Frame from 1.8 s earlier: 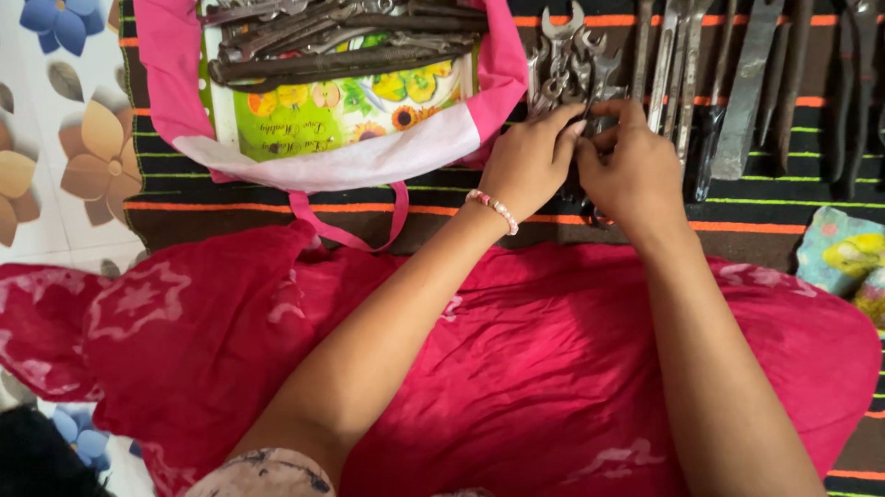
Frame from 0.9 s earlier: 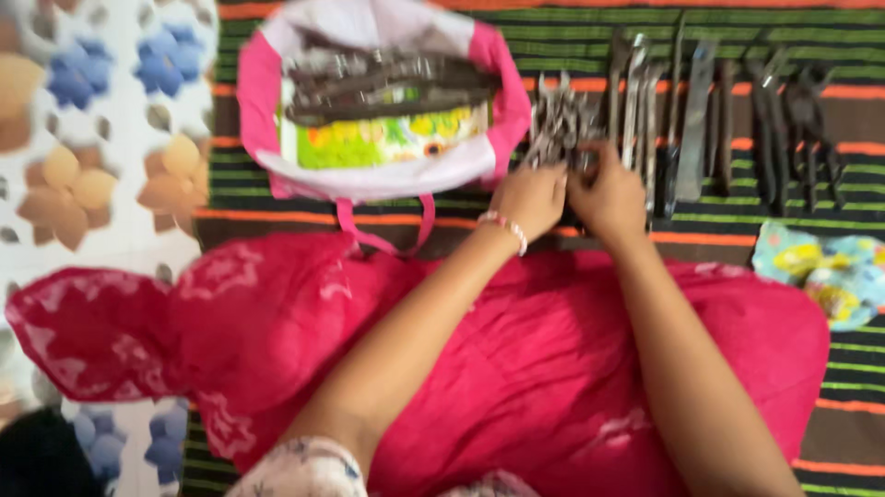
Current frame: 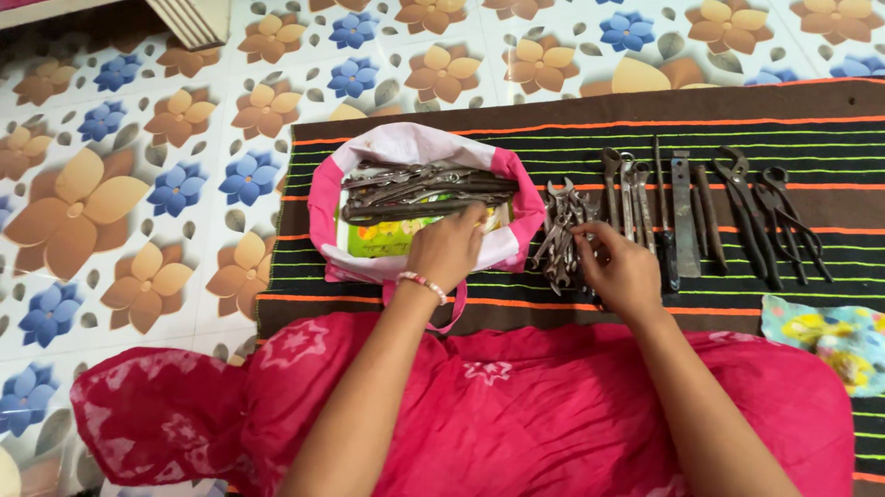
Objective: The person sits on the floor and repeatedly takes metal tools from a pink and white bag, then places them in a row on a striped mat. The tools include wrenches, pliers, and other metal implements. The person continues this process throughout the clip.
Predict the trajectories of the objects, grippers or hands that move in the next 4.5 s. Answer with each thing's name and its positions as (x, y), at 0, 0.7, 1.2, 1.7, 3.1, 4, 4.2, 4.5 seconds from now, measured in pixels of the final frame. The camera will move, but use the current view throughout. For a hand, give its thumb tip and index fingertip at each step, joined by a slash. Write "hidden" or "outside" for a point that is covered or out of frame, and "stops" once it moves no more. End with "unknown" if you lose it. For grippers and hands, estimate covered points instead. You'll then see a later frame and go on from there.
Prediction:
small silver wrench: hidden hidden hidden hidden (501, 208) (591, 212) (597, 201) (615, 193)
left hand: (480, 231)/(478, 220) (436, 180)/(430, 169) (387, 159)/(382, 148) (393, 173)/(396, 172) (493, 202)/(496, 191) (587, 193)/(581, 199) (598, 183)/(592, 186) (599, 195)/(603, 201)
right hand: (576, 239)/(577, 230) (566, 229)/(566, 216) (466, 198)/(469, 184) (426, 173)/(427, 156) (498, 233)/(501, 213) (597, 229)/(598, 218) (609, 223)/(611, 216) (623, 201)/(620, 194)

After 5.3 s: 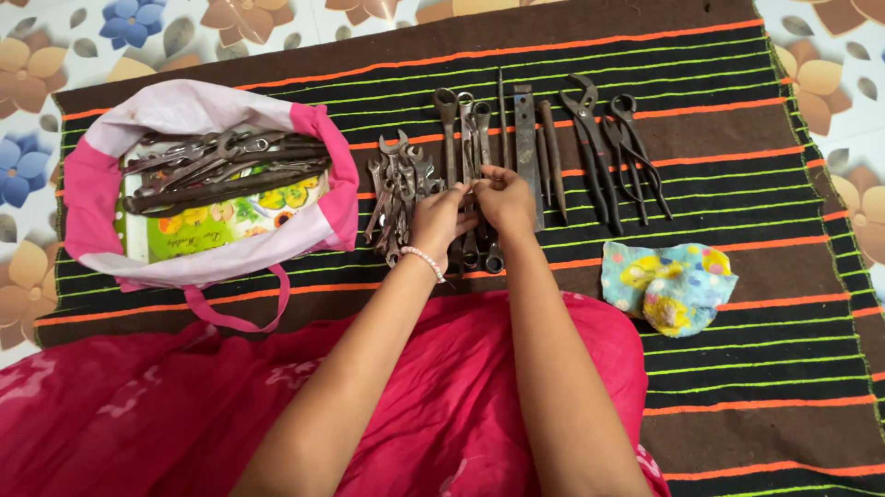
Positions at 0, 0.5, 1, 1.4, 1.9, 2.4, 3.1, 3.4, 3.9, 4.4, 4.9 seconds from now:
thick dark metal chisel bar: (225, 191) (225, 191) (225, 191) (225, 191) (225, 191) (225, 191) (257, 179) (260, 183) (265, 189) (266, 186) (231, 188)
left hand: (458, 186)/(473, 187) (459, 187)/(472, 186) (444, 189)/(449, 189) (329, 189)/(334, 185) (175, 176)/(184, 175) (130, 148)/(131, 149) (231, 177)/(241, 179) (237, 179)/(242, 174) (240, 174)/(248, 172) (262, 196)/(254, 184) (222, 191)/(218, 187)
right hand: (477, 184)/(487, 173) (487, 172)/(491, 165) (503, 166)/(505, 155) (504, 173)/(506, 164) (431, 228)/(430, 216) (325, 189)/(325, 173) (265, 181)/(255, 164) (269, 190)/(262, 172) (279, 198)/(267, 177) (284, 203)/(269, 176) (272, 193)/(274, 172)

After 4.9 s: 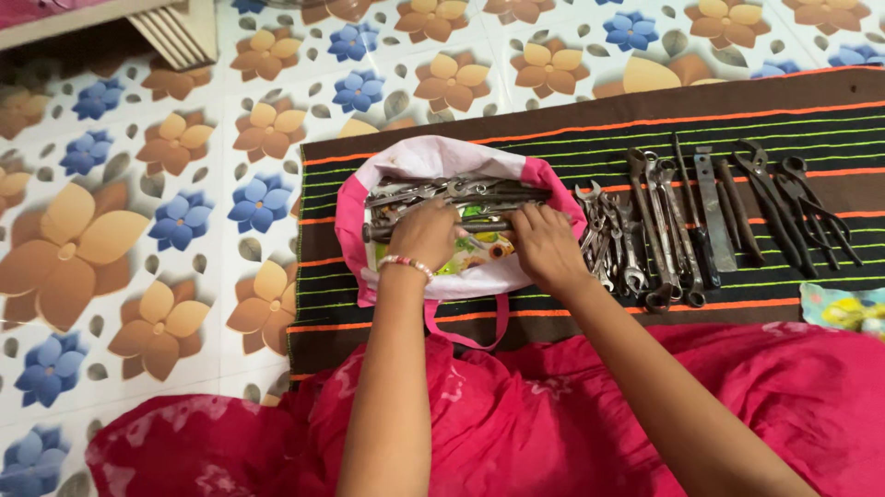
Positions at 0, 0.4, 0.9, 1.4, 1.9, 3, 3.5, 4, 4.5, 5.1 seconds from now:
thick dark metal chisel bar: (477, 228) (517, 253) (584, 265) (677, 208) (716, 204) (741, 215) stops
long dark metal rod: hidden hidden hidden hidden hidden hidden hidden hidden (472, 199) (476, 221)
left hand: (462, 230)/(455, 227) (510, 268)/(490, 259) (540, 263)/(526, 262) (654, 217)/(663, 176) (700, 219)/(708, 239) (690, 238)/(675, 235) (539, 234)/(526, 233) (442, 216)/(436, 217) (464, 217)/(452, 211) (467, 207)/(458, 234)
right hand: (507, 234)/(510, 217) (572, 259)/(575, 238) (621, 285)/(637, 276) (696, 238)/(692, 232) (724, 227)/(727, 227) (701, 222)/(705, 215) (693, 221)/(680, 213) (518, 216)/(515, 206) (486, 204)/(483, 187) (492, 227)/(489, 211)

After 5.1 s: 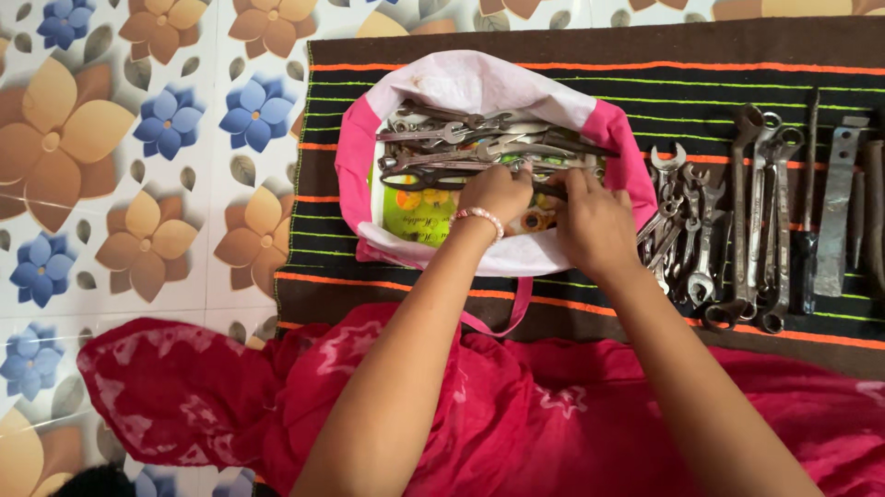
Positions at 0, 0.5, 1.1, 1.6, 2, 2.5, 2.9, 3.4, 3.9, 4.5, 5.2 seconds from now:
long dark metal rod: (539, 185) (545, 192) (543, 188) (540, 190) (562, 173) (583, 170) (583, 191) (599, 199) (732, 198) outside outside
left hand: (531, 164)/(513, 195) (545, 169)/(537, 172) (541, 160)/(548, 179) (542, 149)/(536, 154) (573, 132)/(574, 145) (577, 137)/(591, 146) (571, 149)/(580, 158) (583, 179)/(586, 182) (710, 168)/(698, 174) outside/(876, 200) outside/(873, 220)
right hand: (558, 199)/(559, 178) (553, 208)/(562, 186) (569, 217)/(584, 205) (576, 230)/(592, 216) (624, 246)/(638, 235) (671, 274)/(684, 267) (662, 294)/(680, 289) (719, 296)/(721, 266) (804, 254)/(791, 239) outside outside

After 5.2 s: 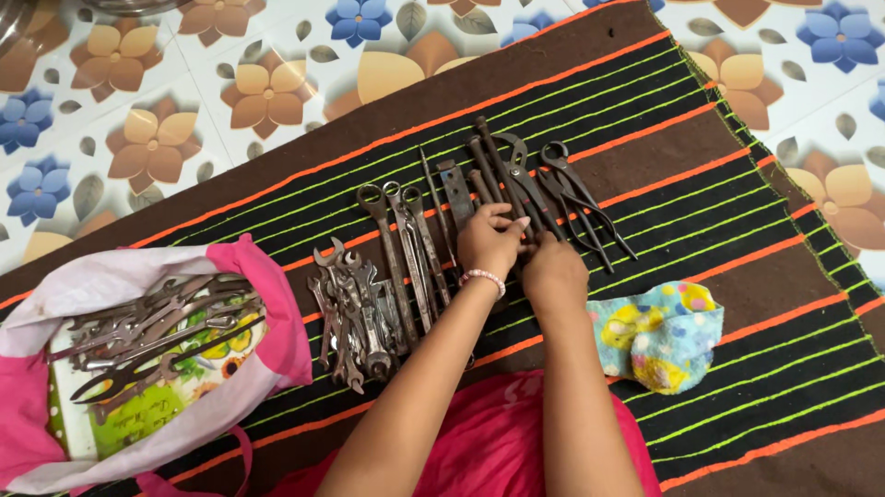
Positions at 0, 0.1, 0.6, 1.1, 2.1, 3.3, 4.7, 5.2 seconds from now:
thick dark metal chisel bar: (498, 196) (498, 196) (505, 203) (502, 205) (495, 206) (491, 202) (515, 222) (515, 222)
left hand: (527, 222)/(507, 210) (531, 225)/(503, 217) (532, 230)/(510, 235) (523, 230)/(498, 226) (518, 222)/(486, 222) (524, 213)/(501, 226) (495, 227)/(480, 245) (428, 246)/(420, 244)
right hand: (532, 246)/(539, 241) (533, 247)/(536, 241) (533, 260)/(530, 248) (531, 254)/(530, 243) (526, 224)/(550, 199) (527, 249)/(536, 210) (529, 241)/(535, 229) (511, 207)/(516, 200)

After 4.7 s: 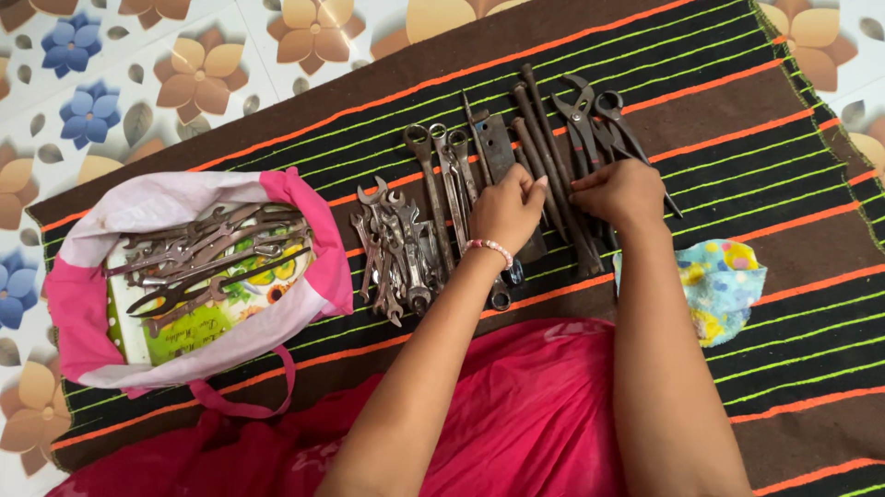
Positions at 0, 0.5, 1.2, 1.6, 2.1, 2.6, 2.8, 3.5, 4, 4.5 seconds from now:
shiny ring spanner: hidden hidden hidden hidden (254, 244) (274, 276) (279, 293) (302, 343) (418, 241) (481, 200)
left hand: (543, 181)/(525, 200) (471, 198)/(462, 196) (262, 284)/(245, 268) (157, 293)/(152, 277) (225, 239)/(236, 240) (255, 268)/(256, 269) (256, 295)/(258, 292) (282, 378)/(272, 357) (420, 243)/(405, 230) (457, 237)/(453, 215)
right hand: (574, 200)/(581, 189) (561, 161)/(566, 154) (436, 240)/(435, 223) (318, 233)/(323, 223) (262, 257)/(253, 238) (280, 289)/(280, 265) (297, 301)/(299, 274) (360, 323)/(356, 289) (438, 294)/(428, 266) (477, 217)/(488, 213)

